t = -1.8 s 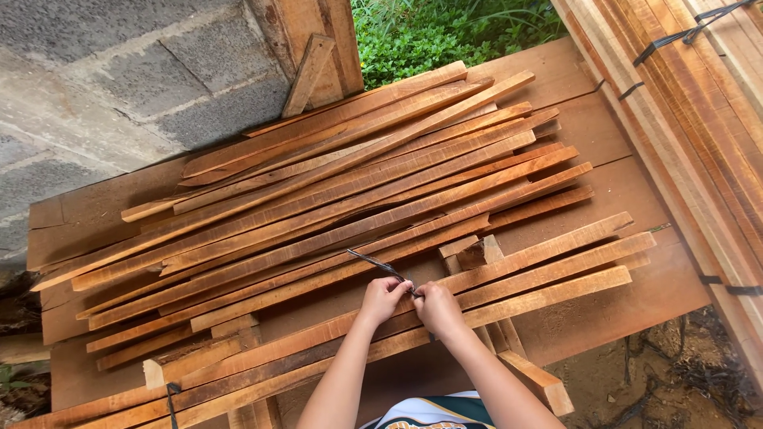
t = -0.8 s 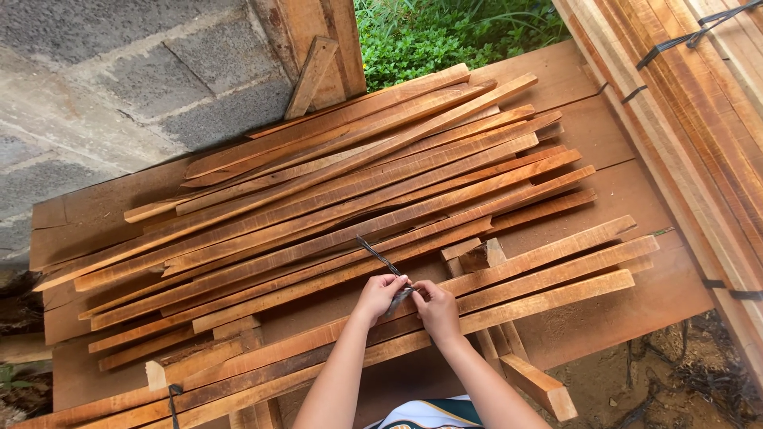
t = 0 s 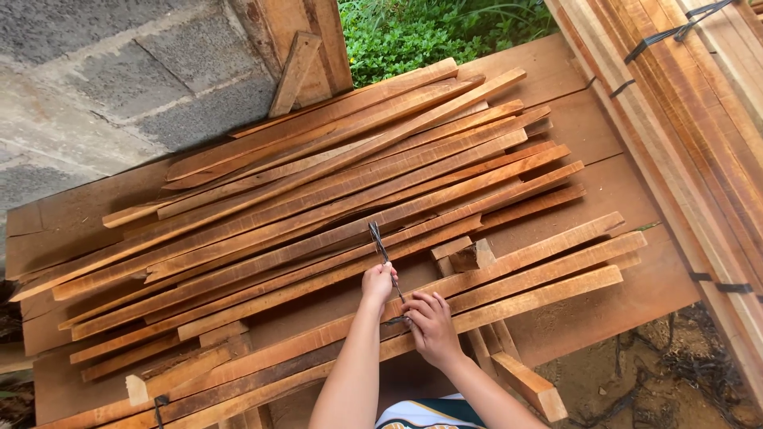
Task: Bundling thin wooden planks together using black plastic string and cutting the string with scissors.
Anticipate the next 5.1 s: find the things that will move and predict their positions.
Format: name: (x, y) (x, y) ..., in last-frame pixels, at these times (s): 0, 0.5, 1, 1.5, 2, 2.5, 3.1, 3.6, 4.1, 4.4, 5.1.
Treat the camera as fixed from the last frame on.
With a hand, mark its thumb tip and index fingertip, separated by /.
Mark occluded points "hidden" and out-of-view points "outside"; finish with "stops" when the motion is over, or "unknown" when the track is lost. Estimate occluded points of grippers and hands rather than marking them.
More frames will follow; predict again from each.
left hand: (386, 264)/(395, 275) (406, 289)/(403, 306) (401, 270)/(406, 284) (393, 269)/(400, 280) (394, 267)/(401, 281) (385, 317)/(382, 300) (389, 309)/(383, 301) (404, 282)/(411, 295) (397, 272)/(404, 285) (394, 274)/(401, 285) (381, 282)/(391, 289)
right hand: (407, 319)/(403, 312) (408, 314)/(408, 308) (406, 312)/(405, 307) (405, 321)/(402, 316) (405, 320)/(404, 315) (406, 319)/(403, 310) (404, 320)/(401, 312) (404, 321)/(403, 314) (406, 321)/(405, 313) (405, 328)/(400, 319) (396, 286)/(403, 291)

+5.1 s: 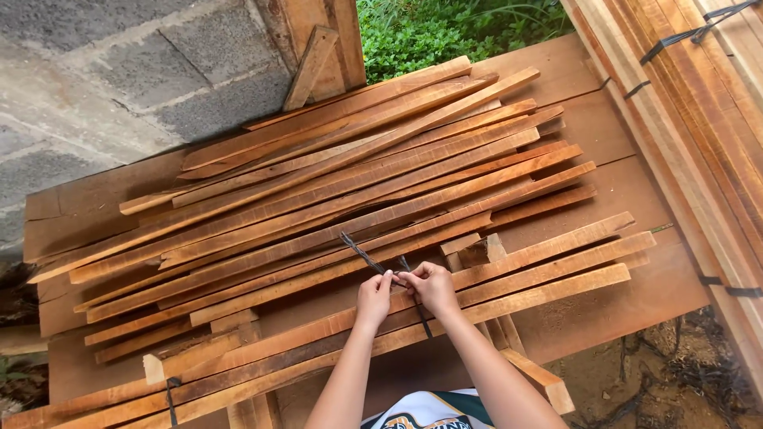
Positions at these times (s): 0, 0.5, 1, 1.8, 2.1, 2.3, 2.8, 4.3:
black plastic string: (399, 280) (405, 277) (407, 277) (408, 279) (410, 280) (408, 283) (412, 285) (477, 343)
left hand: (388, 274)/(398, 282) (406, 285)/(414, 273) (396, 281)/(402, 277) (402, 288)/(404, 283) (405, 286)/(407, 284) (405, 286)/(409, 285) (405, 286)/(407, 286) (347, 304)/(338, 309)
right hand: (403, 278)/(410, 283) (405, 281)/(403, 284) (407, 276)/(405, 280) (407, 275)/(408, 281) (405, 280)/(413, 279) (411, 286)/(407, 281) (418, 291)/(418, 293) (385, 296)/(393, 289)

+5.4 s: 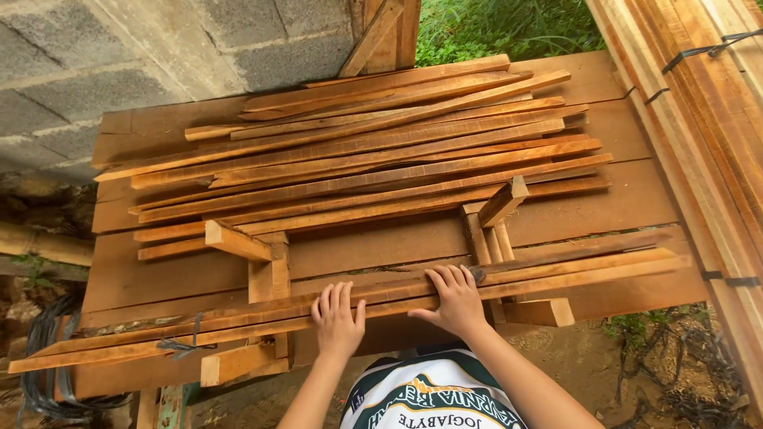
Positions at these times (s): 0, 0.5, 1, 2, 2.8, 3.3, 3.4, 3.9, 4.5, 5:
bundle of thin wooden planks: (358, 305) (365, 299) (373, 300) (351, 315) (269, 336) (264, 342) (264, 343) (275, 340) (296, 336) (343, 332)
left hand: (362, 301)/(350, 281) (360, 277)/(353, 290) (357, 281)/(355, 297) (351, 312)/(352, 305) (149, 363)/(191, 335) (157, 379)/(193, 346) (164, 375)/(191, 354) (197, 362)/(222, 345) (194, 394)/(213, 388) (344, 337)/(359, 351)
right hand: (410, 311)/(427, 269) (415, 282)/(432, 278) (420, 283)/(436, 282) (410, 286)/(415, 285) (176, 340)/(198, 338) (168, 348)/(194, 347) (168, 348)/(191, 353) (167, 353)/(200, 353) (254, 308)/(267, 298) (346, 318)/(380, 309)

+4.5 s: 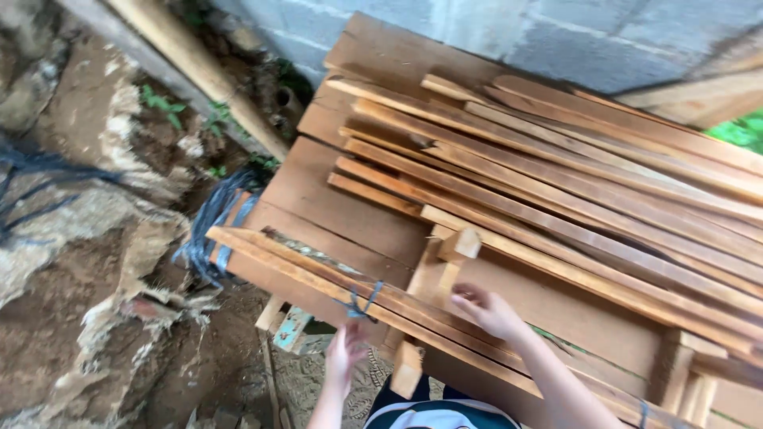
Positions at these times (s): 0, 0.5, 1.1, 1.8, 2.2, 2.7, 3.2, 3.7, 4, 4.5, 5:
bundle of thin wooden planks: (483, 352) (529, 377) (558, 394) (569, 383) (622, 398) (619, 394) (623, 388) (618, 395) (576, 388) (564, 393) (565, 393)
left hand: (345, 328)/(358, 329) (526, 381)/(511, 390) (555, 382)/(562, 388) (525, 384)/(532, 392) (636, 401)/outside outside/(684, 404) outside/(700, 402) (618, 400)/(618, 404) (504, 369)/(505, 392) (486, 359)/(491, 367) (489, 360)/(481, 366)
right hand: (456, 299)/(457, 289) (552, 373)/(564, 371) (572, 394)/(563, 372) (553, 406)/(591, 357) outside outside outside (659, 427)/(657, 428) (526, 357)/(540, 344) (494, 357)/(518, 364) (600, 367)/(600, 383)

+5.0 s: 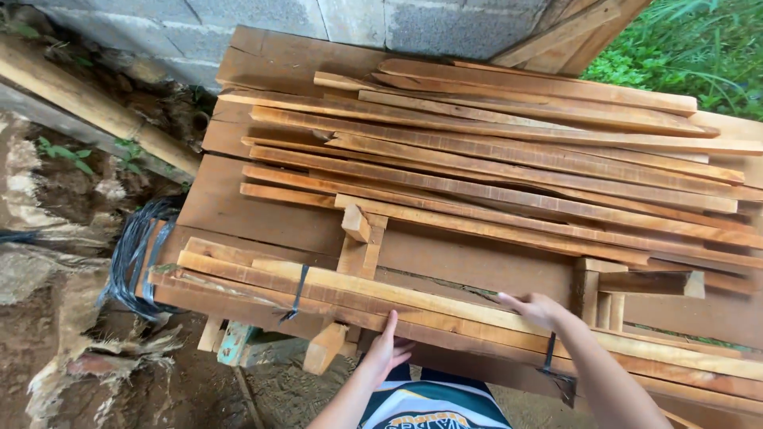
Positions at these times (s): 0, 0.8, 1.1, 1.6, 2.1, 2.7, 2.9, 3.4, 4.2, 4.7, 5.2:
bundle of thin wooden planks: (471, 328) (480, 328) (479, 333) (482, 333) (503, 333) (492, 327) (491, 322) (493, 328) (473, 329) (476, 328) (479, 295)
left hand: (392, 314)/(399, 324) (407, 327)/(423, 325) (452, 376)/(450, 374) (450, 344)/(450, 304) (545, 358)/(528, 304) (549, 353)/(568, 312) (554, 353)/(571, 312) (474, 346)/(468, 290) (441, 340)/(445, 299) (437, 337)/(443, 297) (437, 304)/(450, 274)
right hand: (490, 296)/(502, 312) (491, 353)/(523, 317) (495, 360)/(522, 321) (505, 349)/(517, 322) (593, 365)/(573, 377) (619, 336)/(574, 337) (624, 331)/(578, 340) (545, 355)/(555, 325) (495, 306)/(500, 311) (486, 303)/(500, 312) (498, 272)/(526, 282)

